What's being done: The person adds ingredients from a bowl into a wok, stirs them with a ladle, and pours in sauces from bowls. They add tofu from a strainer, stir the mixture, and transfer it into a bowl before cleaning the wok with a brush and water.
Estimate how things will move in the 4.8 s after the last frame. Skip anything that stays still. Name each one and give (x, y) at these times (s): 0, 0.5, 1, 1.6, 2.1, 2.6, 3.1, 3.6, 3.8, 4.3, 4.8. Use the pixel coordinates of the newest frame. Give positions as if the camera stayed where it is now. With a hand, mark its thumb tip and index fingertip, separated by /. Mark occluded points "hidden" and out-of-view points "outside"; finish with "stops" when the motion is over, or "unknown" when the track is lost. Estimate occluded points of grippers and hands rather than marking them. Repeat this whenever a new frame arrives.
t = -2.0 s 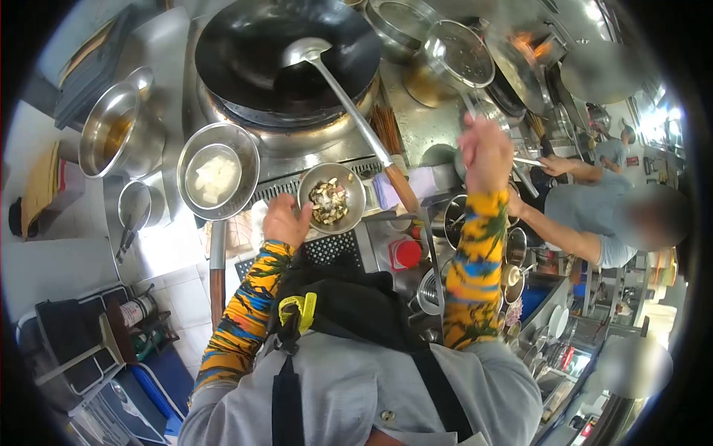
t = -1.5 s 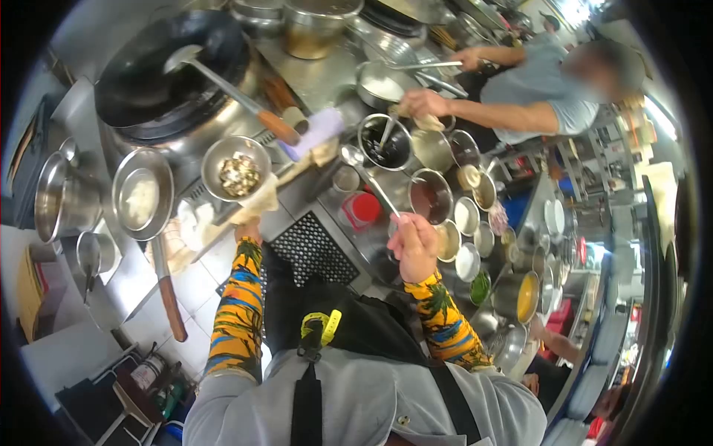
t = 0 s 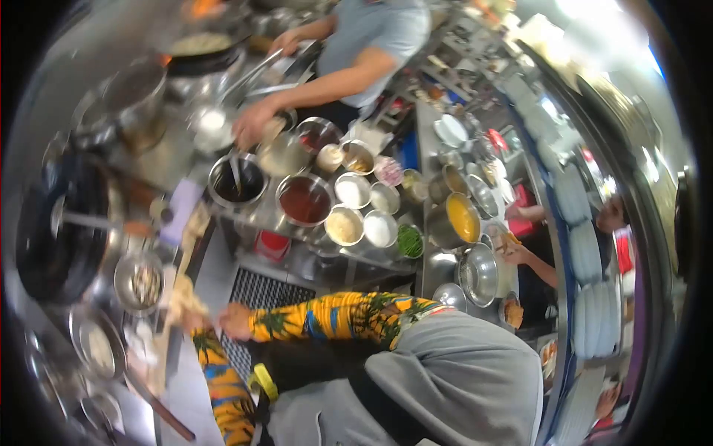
small steel ingredient bowl: (139, 282) (139, 282) (139, 282) (139, 282) (139, 282) (139, 282) (139, 282) (139, 282) (139, 282) (126, 288) (103, 332)
long steel ladle with wooden handle: (98, 223) (98, 223) (98, 223) (98, 223) (98, 223) (98, 223) (98, 223) (98, 223) (98, 223) (85, 176) (94, 97)
small steel seasoning spoon: hidden (184, 309) (199, 328) (200, 323) (178, 312) (213, 316) hidden hidden hidden hidden hidden
left hand: (192, 308)/(180, 307) (193, 302)/(199, 297) (183, 306)/(189, 311) (192, 307)/(196, 314) (209, 309)/(210, 306) (188, 313)/(195, 307) (214, 330)/(213, 327) (146, 317)/(147, 319) (143, 311)/(144, 316) (124, 319)/(127, 326) (114, 364)/(117, 363)
right hand: (219, 322)/(219, 327) (215, 316)/(216, 323) (214, 325)/(214, 331) (212, 326)/(214, 334) (211, 301)/(219, 318) (218, 316)/(233, 327) (392, 238)/(390, 234) (350, 221)/(354, 220) (170, 235)/(176, 231) (101, 206)/(101, 181) (90, 103)/(97, 106)

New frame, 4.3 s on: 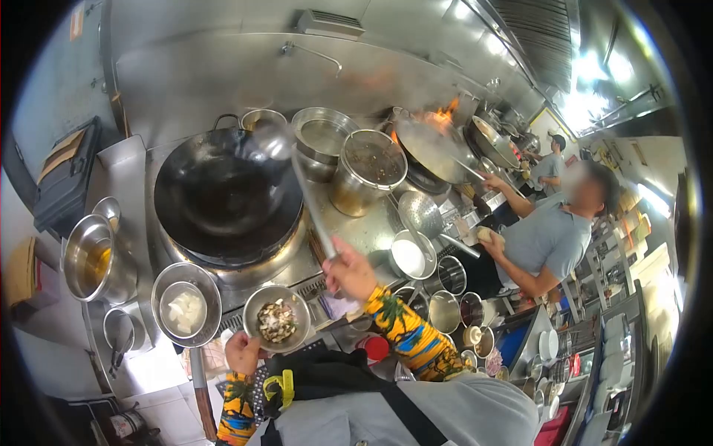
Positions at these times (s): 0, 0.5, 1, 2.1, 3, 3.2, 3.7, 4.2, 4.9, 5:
small steel ingredient bowl: (276, 319) (231, 333) (193, 317) (238, 195) (247, 198) (239, 202) (228, 192) (194, 192) (211, 200) (224, 198)
long steel ladle with wooden handle: (310, 206) (343, 134) (343, 138) (315, 215) (386, 249) (380, 268) (363, 266) (308, 226) (279, 238) (278, 229)
left hand: (255, 338)/(253, 344) (221, 363)/(225, 364) (181, 355)/(184, 360) (217, 209)/(223, 212) (229, 210)/(228, 207) (221, 210)/(222, 210) (214, 201)/(210, 199) (186, 207)/(177, 198) (195, 205)/(190, 207) (205, 207)/(206, 206)
right hand: (327, 265)/(332, 237) (345, 144)/(350, 154) (361, 140)/(356, 137) (364, 255)/(346, 238) (427, 299)/(416, 278) (408, 321)/(401, 299) (377, 349)/(385, 326) (329, 285)/(327, 253) (316, 279)/(303, 252) (314, 291)/(308, 256)

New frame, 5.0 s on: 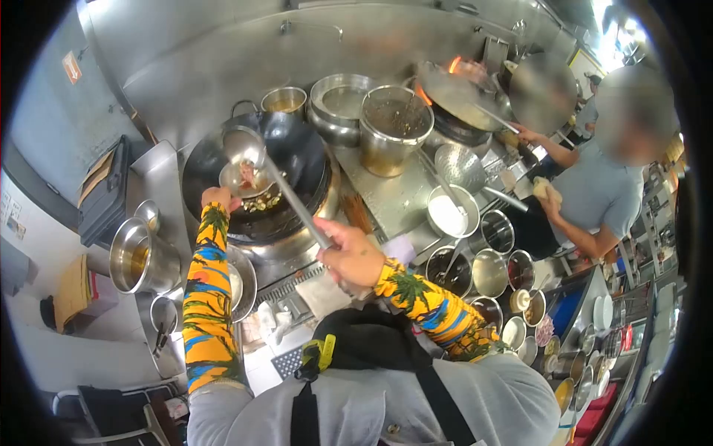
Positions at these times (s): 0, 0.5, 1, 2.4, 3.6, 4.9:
small steel ingredient bowl: (246, 178) (265, 174) (262, 176) (209, 177) (194, 193) outside
long steel ladle with wooden handle: (290, 198) (319, 188) (319, 179) (307, 200) (286, 203) hidden
left hand: (228, 190)/(229, 189) (245, 190)/(247, 188) (241, 189)/(242, 188) (189, 185)/(185, 186) (174, 206)/(173, 211) outside
right hand: (321, 256)/(317, 221) (345, 253)/(340, 217) (345, 246)/(340, 212) (350, 254)/(335, 221) (322, 247)/(306, 220) outside

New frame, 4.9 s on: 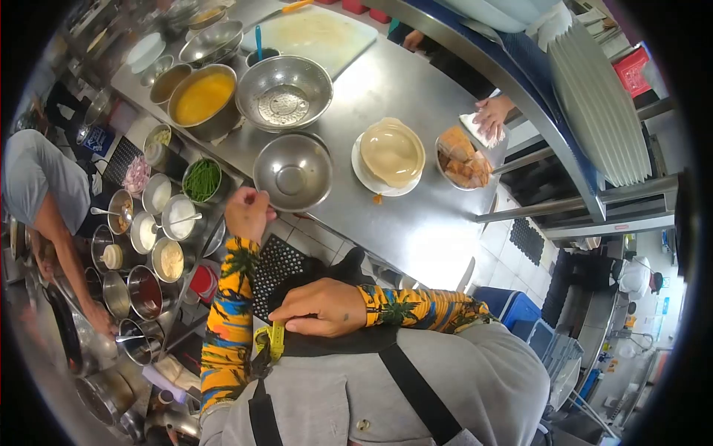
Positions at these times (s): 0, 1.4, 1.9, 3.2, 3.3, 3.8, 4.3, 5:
long steel ladle with wooden handle: hidden outside (150, 271) (121, 234) (122, 235) (86, 259) (138, 434) outside
squeeze bottle of brown sauce: (113, 256) (113, 256) hidden (146, 371) (156, 380) (188, 444) outside outside
left hand: (266, 191)/(265, 196) (192, 417)/(191, 416) (139, 314)/(135, 312) (146, 356)/(135, 379) (155, 367)/(144, 389) (183, 436)/(179, 445) outside outside
right hand: (295, 328)/(275, 318) outside (199, 308)/(205, 302) (141, 239)/(125, 227) (142, 240)/(125, 228) (93, 260)/(93, 254) (134, 437)/(134, 436) outside

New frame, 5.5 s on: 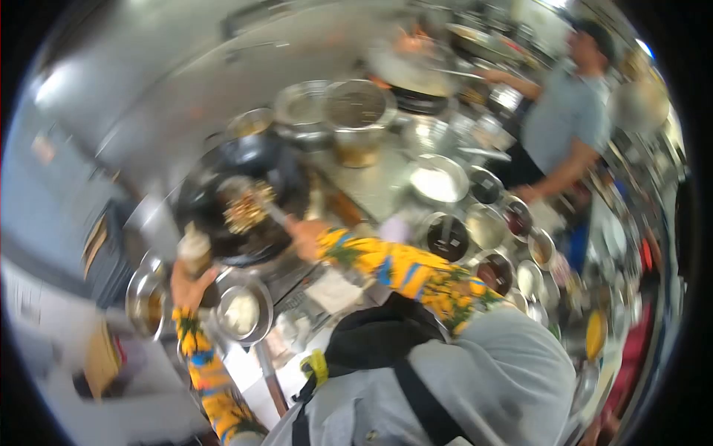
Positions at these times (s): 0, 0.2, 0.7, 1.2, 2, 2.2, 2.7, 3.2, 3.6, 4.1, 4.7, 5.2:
long steel ladle with wooden handle: (273, 212) (278, 229) (295, 227) (295, 227) (295, 227) (285, 221) (289, 212) (283, 191) (294, 209) (282, 185) (294, 186) (303, 223)
squeeze bottle of brown sauce: (194, 254) (247, 258) (520, 223) (541, 232) (521, 254) stops
left hand: (215, 272)/(195, 250) (267, 273)/(248, 238) (530, 246)/(526, 208) (547, 250)/(539, 216) (439, 285)/(436, 279) (367, 302)/(365, 302) (271, 248)/(268, 242) (282, 234)/(278, 243) (284, 237)/(280, 243) (285, 236)/(282, 243) (283, 236)/(280, 242) (279, 232)/(275, 233)
right hand: (297, 242)/(294, 226) (320, 261)/(314, 247) (619, 223)/(619, 220) unknown

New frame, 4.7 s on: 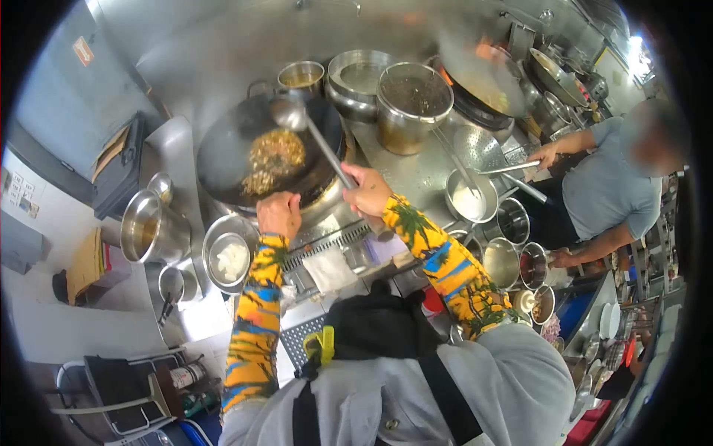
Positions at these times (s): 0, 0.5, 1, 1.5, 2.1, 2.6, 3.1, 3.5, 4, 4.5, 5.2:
long steel ladle with wooden handle: (326, 152) (324, 192) (499, 318) (551, 404) (544, 297) (530, 270) (538, 282) (530, 299) (516, 317) (512, 311) (457, 301)
steel sauce spoon: (462, 249) (462, 249) (462, 249) (462, 249) (457, 252) (452, 254) (455, 251) (450, 261) (480, 249) (451, 260) hidden
left hand: (298, 201)/(293, 206) (295, 195)/(291, 194) (443, 318)/(441, 313) (545, 393)/(550, 385) (488, 264)/(492, 258) (461, 241)/(467, 237) (453, 270)/(451, 267) (438, 268)/(435, 277) (470, 268)/(465, 265) (450, 274)/(442, 274) (507, 312)/(501, 311)
right hand: (346, 199)/(341, 172) (360, 265)/(357, 228) (494, 398)/(498, 376) outside/(520, 435) (542, 341)/(551, 318) (529, 304)/(532, 282) (538, 315)/(541, 296) (541, 335)/(538, 316) (536, 358)/(532, 343) (531, 347)/(528, 333) (545, 366)/(562, 379)

